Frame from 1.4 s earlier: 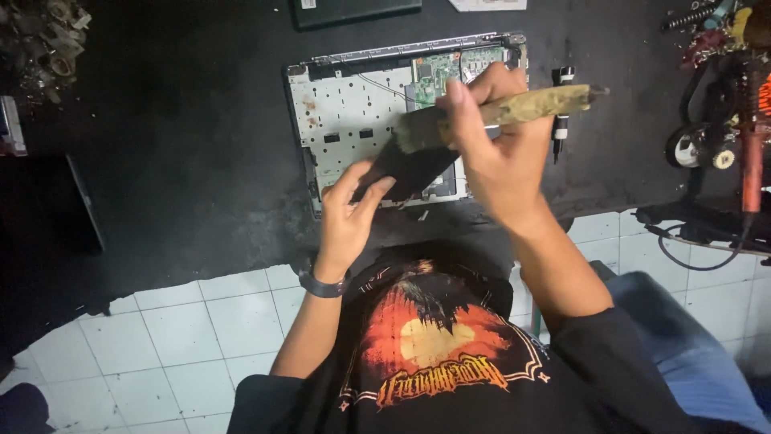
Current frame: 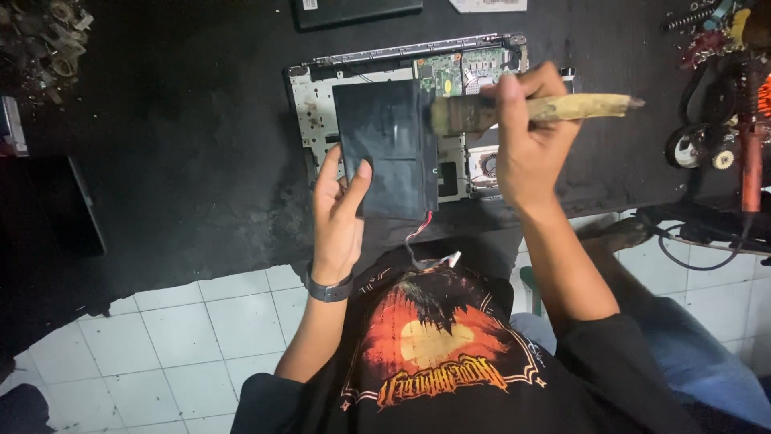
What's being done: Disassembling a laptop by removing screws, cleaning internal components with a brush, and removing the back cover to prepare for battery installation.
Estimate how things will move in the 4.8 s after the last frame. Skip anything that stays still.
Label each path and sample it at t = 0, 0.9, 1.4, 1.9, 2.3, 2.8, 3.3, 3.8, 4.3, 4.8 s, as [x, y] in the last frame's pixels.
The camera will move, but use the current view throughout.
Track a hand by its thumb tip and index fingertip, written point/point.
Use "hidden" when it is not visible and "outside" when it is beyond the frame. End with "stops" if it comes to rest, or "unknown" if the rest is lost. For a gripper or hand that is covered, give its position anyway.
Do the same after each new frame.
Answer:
black laptop battery: [385, 148] [382, 138] [290, 167] [318, 165] [355, 161] [391, 189] [416, 151] [354, 160] [362, 162] [363, 163]
wooden-handled paintbrush: [530, 110] [526, 206] [633, 125] [586, 86] [581, 101] stops
left hand: [359, 166]/[350, 142] [365, 170]/[354, 149] [291, 187]/[258, 155] [306, 186]/[297, 161] [297, 183]/[339, 147] [343, 208]/[353, 186] [289, 203]/[295, 171] [312, 184]/[304, 165] [314, 183]/[308, 177] [316, 186]/[309, 179]
right hand: [508, 77]/[504, 103] [481, 210]/[485, 192] [613, 100]/[603, 138] [583, 84]/[604, 97] [437, 204]/[422, 191] [448, 179]/[453, 192] [462, 152]/[473, 162] [390, 153]/[404, 116] [407, 154]/[412, 148] [408, 153]/[419, 160]

